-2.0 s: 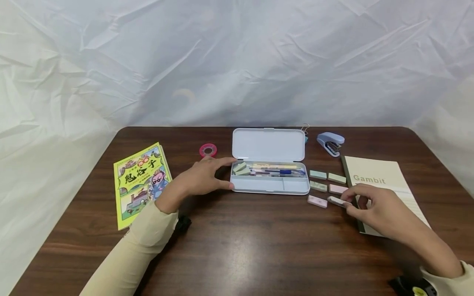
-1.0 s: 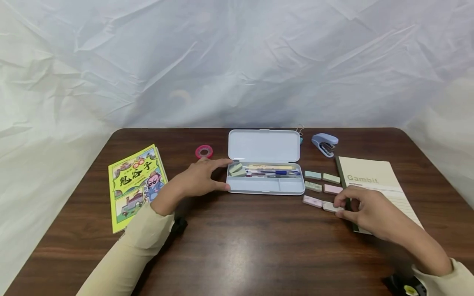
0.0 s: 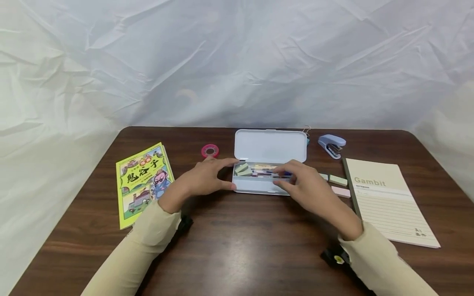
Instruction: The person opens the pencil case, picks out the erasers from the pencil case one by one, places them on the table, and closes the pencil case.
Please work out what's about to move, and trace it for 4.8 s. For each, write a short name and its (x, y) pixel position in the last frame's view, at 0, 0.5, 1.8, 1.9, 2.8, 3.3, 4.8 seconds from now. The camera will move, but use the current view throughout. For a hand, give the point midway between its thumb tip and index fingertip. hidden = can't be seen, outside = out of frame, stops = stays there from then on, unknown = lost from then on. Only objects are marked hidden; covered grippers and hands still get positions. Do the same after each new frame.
pale green eraser: (245, 172) (245, 172) (246, 172) (247, 172) (265, 175) (295, 188) (317, 216)
right hand: (276, 179) (252, 171) (250, 172) (251, 172) (272, 178) (303, 190) (324, 221)

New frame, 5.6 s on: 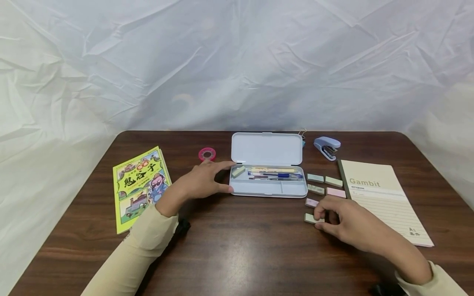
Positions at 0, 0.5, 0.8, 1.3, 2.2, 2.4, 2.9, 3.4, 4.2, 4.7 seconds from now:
right hand: (318, 226) (298, 207) (282, 191) (258, 178) (241, 171) stops

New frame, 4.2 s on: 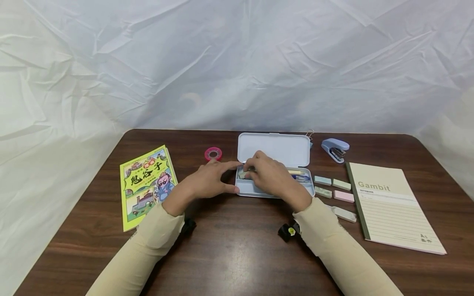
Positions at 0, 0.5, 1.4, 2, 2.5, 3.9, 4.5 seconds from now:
pale green eraser: (244, 174) (248, 173) (288, 187) (342, 211) (345, 227) stops
left hand: (242, 177) (243, 177) (242, 177) (242, 177) (242, 178) (240, 170) (241, 151)
right hand: (245, 175) (248, 173) (290, 190) (343, 215) (349, 232) (316, 166) (313, 148)

